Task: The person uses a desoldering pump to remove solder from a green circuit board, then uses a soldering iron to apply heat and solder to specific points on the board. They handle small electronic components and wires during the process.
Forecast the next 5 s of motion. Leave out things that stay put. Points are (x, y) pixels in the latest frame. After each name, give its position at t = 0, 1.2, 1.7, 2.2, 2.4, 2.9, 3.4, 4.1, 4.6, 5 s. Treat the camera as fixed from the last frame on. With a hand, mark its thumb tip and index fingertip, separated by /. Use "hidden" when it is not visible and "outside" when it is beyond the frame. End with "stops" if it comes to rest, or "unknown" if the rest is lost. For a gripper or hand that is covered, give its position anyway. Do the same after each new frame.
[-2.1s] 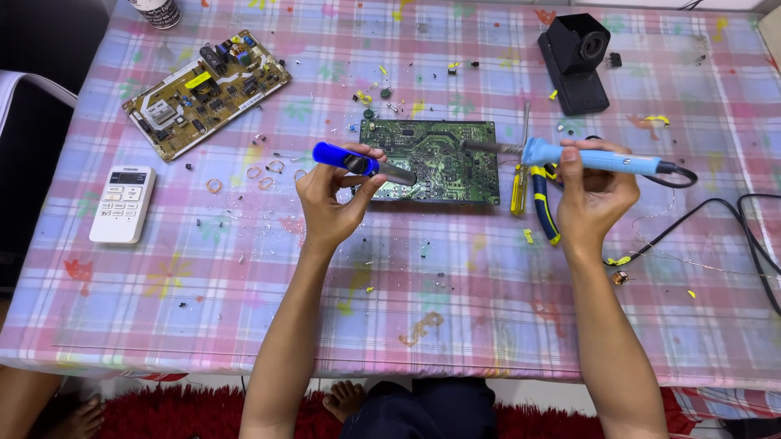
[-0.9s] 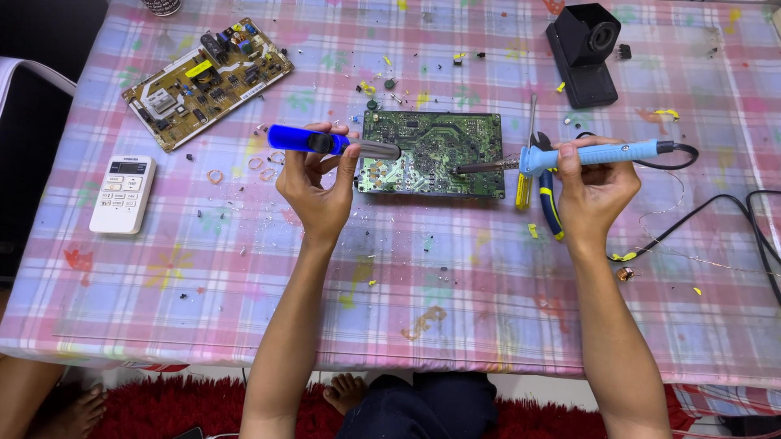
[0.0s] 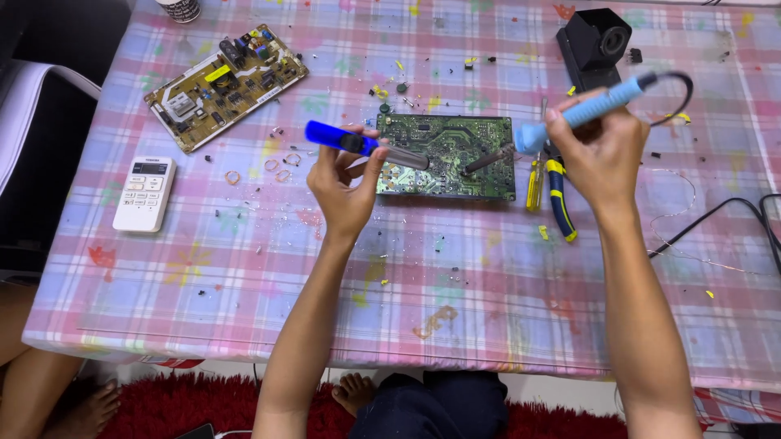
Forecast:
blue and silver desoldering pump: (366, 145) (371, 152) (386, 156) (395, 163) (393, 161) (396, 158) (400, 160) stops
light blue soldering iron: (564, 121) (515, 95) (576, 152) (566, 186) (568, 175) (569, 166) stops
left hand: (384, 150)/(361, 129) (389, 152)/(366, 136) (405, 157)/(385, 141) (412, 163)/(394, 148) (411, 163)/(393, 148) (414, 162)/(396, 146) (419, 164)/(399, 149) (416, 163)/(396, 146) (420, 165)/(400, 148) (420, 165)/(402, 148)
right hand: (553, 109)/(557, 116) (490, 96)/(528, 101) (565, 137)/(572, 145) (555, 169)/(561, 175) (571, 159)/(572, 166) (582, 149)/(578, 159) (582, 148)/(578, 158) (579, 147)/(576, 158) (578, 148)/(577, 161) (576, 149)/(576, 168)

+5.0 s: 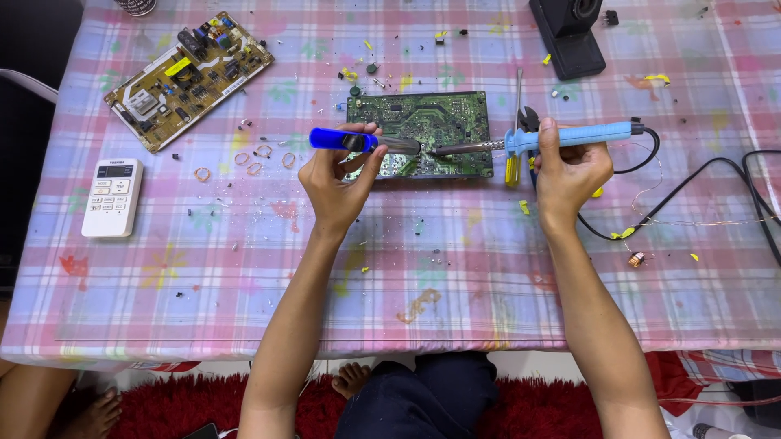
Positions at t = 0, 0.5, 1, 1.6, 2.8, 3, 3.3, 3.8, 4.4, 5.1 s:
blue and silver desoldering pump: (365, 143) (370, 143) (367, 144) (370, 144) (432, 88) (379, 101) (308, 124) (354, 132) (358, 134) (327, 126)
light blue soldering iron: (541, 139) (543, 137) (543, 138) (543, 139) (567, 133) (560, 134) (545, 138) (544, 138) (545, 137) (540, 119)
left hand: (383, 145)/(362, 128) (388, 147)/(367, 129) (385, 147)/(364, 129) (388, 147)/(367, 129) (449, 103)/(438, 81) (397, 104)/(374, 92) (325, 120)/(295, 109) (373, 132)/(350, 117) (375, 134)/(352, 119) (341, 124)/(314, 114)
right hand: (547, 117)/(549, 137) (544, 115)/(548, 137) (549, 117)/(549, 132) (550, 116)/(551, 130) (578, 114)/(572, 128) (571, 113)/(568, 127) (556, 115)/(552, 127) (555, 116)/(554, 128) (555, 116)/(553, 126) (531, 100)/(542, 111)

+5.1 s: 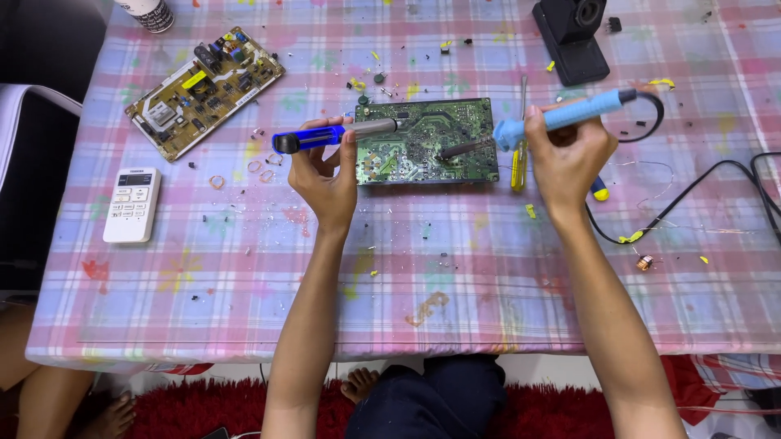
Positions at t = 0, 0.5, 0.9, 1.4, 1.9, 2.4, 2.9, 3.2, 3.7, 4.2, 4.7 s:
blue and silver desoldering pump: (337, 134) (322, 133) (299, 134) (295, 148) (296, 162) (290, 143) (333, 142) (358, 146) (372, 147) (411, 131) (302, 142)
light blue soldering iron: (543, 123) (504, 88) (486, 78) (473, 75) (442, 79) (471, 75) (462, 82) (488, 86) (539, 118) (578, 125) (548, 137)
left hand: (350, 132)/(324, 122) (334, 129)/(312, 122) (302, 128)/(291, 119) (300, 134)/(306, 127) (264, 147)/(311, 171) (290, 142)/(274, 152) (357, 146)/(337, 125) (380, 150)/(359, 138) (387, 148)/(367, 136) (441, 149)/(426, 132) (317, 133)/(301, 131)
right hand: (533, 105)/(545, 115) (479, 85)/(492, 90) (459, 86)/(470, 85) (448, 87)/(464, 91) (421, 94)/(435, 88) (449, 82)/(460, 85) (437, 98)/(451, 85) (469, 83)/(483, 80) (534, 106)/(540, 113) (581, 110)/(582, 115) (555, 118)/(552, 126)

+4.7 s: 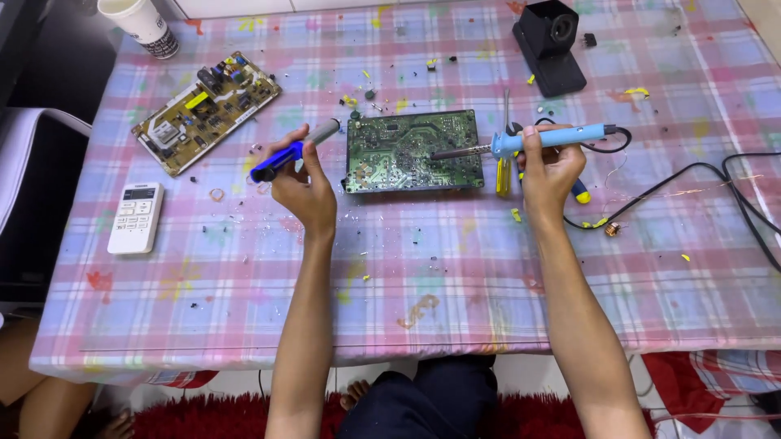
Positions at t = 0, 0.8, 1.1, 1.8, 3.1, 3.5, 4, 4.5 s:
blue and silver desoldering pump: (295, 151) (294, 152) (286, 151) (274, 156) (272, 178) (260, 160) (305, 155) (354, 160)
light blue soldering iron: (527, 143) (526, 143) (515, 118) (455, 102) (445, 245) (462, 224) (460, 231) (479, 224)
left hand: (309, 143)/(294, 141) (303, 145)/(284, 145) (296, 140)/(287, 139) (280, 146)/(268, 143) (230, 169)/(282, 181) (261, 160)/(241, 172) (328, 155)/(300, 138) (374, 163)/(347, 146)
right hand: (532, 125)/(531, 132) (527, 124)/(528, 133) (503, 109)/(512, 117) (434, 98)/(449, 104) (434, 245)/(436, 247) (453, 223)/(456, 224) (448, 231)/(452, 233) (471, 227)/(476, 225)

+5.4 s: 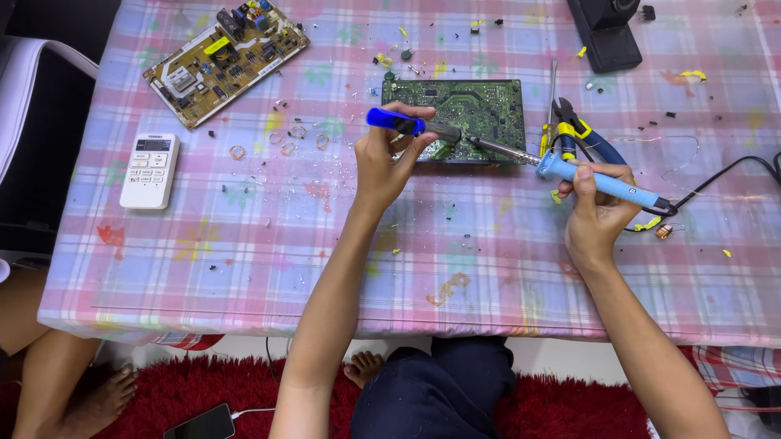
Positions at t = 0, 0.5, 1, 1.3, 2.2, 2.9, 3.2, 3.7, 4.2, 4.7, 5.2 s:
blue and silver desoldering pump: (412, 126) (407, 94) (330, 106) (324, 104) (317, 107) (327, 110) (329, 111) (331, 110) (346, 126) (390, 150) (401, 157)
light blue soldering iron: (574, 173) (599, 143) (578, 154) (579, 151) (526, 74) (530, 63) (520, 67) (580, 114) (605, 116) (606, 114) (620, 109)
left hand: (434, 134)/(412, 114) (424, 100)/(416, 81) (347, 101)/(325, 94) (339, 99)/(318, 93) (329, 100)/(313, 94) (340, 101)/(320, 95) (343, 102)/(325, 97) (349, 100)/(325, 97) (365, 116)/(358, 109) (432, 165)/(421, 146) (435, 160)/(429, 159)
right hand: (585, 167)/(590, 171) (614, 132)/(614, 144) (587, 137)/(588, 148) (589, 138)/(594, 146) (505, 82)/(517, 79) (507, 65)/(522, 73) (501, 74)/(505, 72) (582, 97)/(583, 108) (626, 104)/(620, 113) (627, 103)/(620, 109) (644, 99)/(635, 103)

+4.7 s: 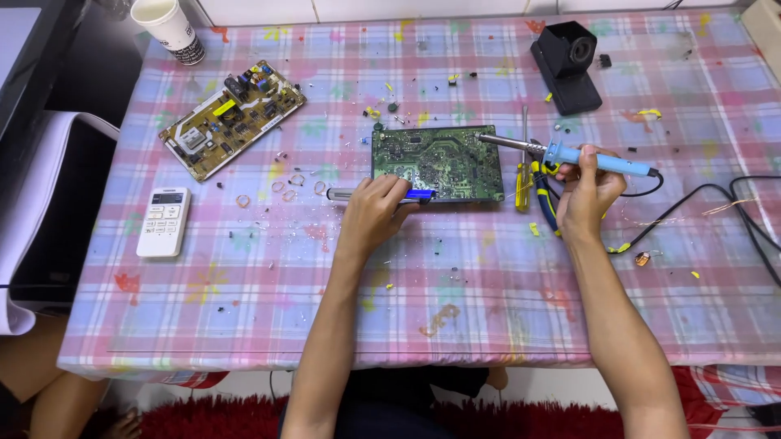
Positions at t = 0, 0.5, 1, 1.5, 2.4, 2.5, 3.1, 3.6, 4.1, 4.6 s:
blue and silver desoldering pump: (381, 195) (391, 200) (396, 208) (383, 247) (343, 249) (338, 250) (361, 236) (360, 234) stops
light blue soldering iron: (571, 156) (582, 153) (588, 150) (562, 160) (541, 183) (542, 182) (538, 181) (534, 172) (456, 141) (534, 176)
left hand: (419, 207)/(408, 191) (422, 202)/(417, 202) (427, 204)/(420, 211) (416, 238)/(409, 247) (358, 245)/(331, 237) (355, 247)/(327, 241) (379, 229)/(352, 226) (373, 226)/(350, 225) (367, 230)/(347, 224) (370, 222)/(343, 222)
right hand: (587, 147)/(582, 151) (600, 144)/(594, 146) (610, 144)/(602, 146) (579, 146)/(573, 152) (549, 162)/(543, 172) (549, 163)/(543, 173) (548, 161)/(543, 173) (534, 152)/(534, 165) (433, 150)/(453, 147) (540, 158)/(540, 167)

